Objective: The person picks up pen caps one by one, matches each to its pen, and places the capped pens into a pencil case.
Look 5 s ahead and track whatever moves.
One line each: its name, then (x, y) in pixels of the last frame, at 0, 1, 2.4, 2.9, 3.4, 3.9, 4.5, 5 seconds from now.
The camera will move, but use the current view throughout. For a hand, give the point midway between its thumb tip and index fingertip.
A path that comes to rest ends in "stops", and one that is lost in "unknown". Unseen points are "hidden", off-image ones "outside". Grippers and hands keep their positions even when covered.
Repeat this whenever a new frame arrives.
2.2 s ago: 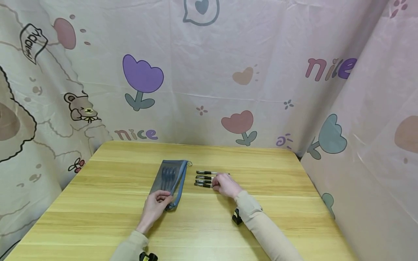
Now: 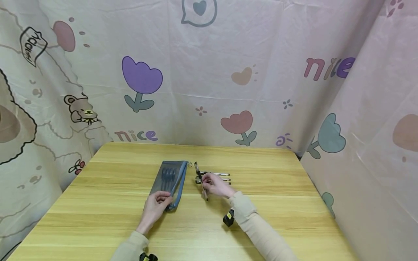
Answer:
clear pen with black grip: (201, 181) (186, 184) hidden hidden hidden hidden hidden hidden
right hand: (197, 186) (180, 186) (180, 189) (206, 185) (209, 184) stops

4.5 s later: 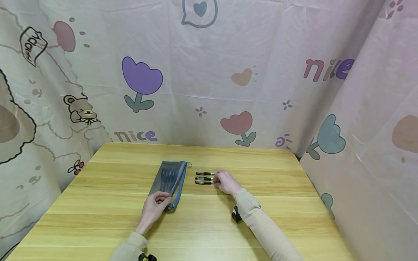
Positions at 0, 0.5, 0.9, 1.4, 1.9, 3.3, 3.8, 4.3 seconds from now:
clear pen with black grip: (213, 183) (213, 183) (213, 182) (212, 181) (207, 180) (188, 183) (181, 185) (178, 185)
right hand: (210, 186) (211, 185) (210, 185) (208, 185) (203, 184) (182, 186) (175, 186) (168, 186)

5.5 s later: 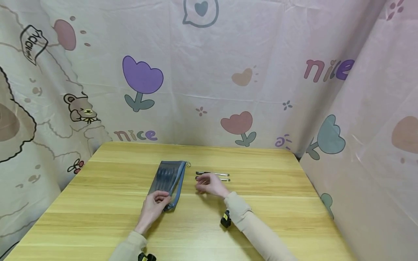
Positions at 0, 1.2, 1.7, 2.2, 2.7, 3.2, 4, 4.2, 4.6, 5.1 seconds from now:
clear pen with black grip: (213, 179) (213, 179) (213, 179) (213, 179) (213, 178) (213, 176) (210, 171) (208, 171) (205, 175) (196, 179)
right hand: (192, 186) (211, 183) (212, 181) (211, 181) (212, 181) (211, 180) (207, 176) (205, 176) (199, 179) (190, 183)

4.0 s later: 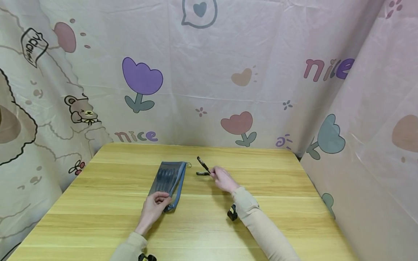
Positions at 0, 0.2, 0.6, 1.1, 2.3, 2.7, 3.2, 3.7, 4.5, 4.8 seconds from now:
clear pen with black grip: (210, 172) (208, 171) (205, 175) (196, 180) (179, 185) (176, 185) hidden hidden hidden hidden
right hand: (207, 177) (205, 176) (200, 180) (190, 184) (169, 190) (168, 190) (172, 187) (196, 182) (213, 177) (212, 177)

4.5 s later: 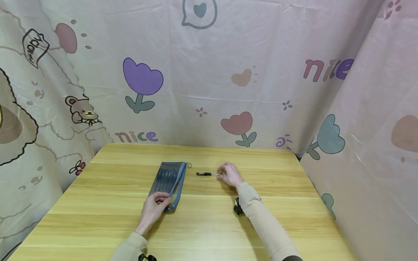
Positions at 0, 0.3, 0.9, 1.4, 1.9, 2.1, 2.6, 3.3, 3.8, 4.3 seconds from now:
clear pen with black grip: (213, 175) (213, 175) (214, 175) (213, 176) (211, 174) (209, 173) (209, 170) (202, 179) (190, 184) (181, 185)
right hand: (213, 177) (212, 177) (213, 178) (212, 178) (211, 178) (209, 177) (207, 177) (197, 183) (184, 188) (175, 189)

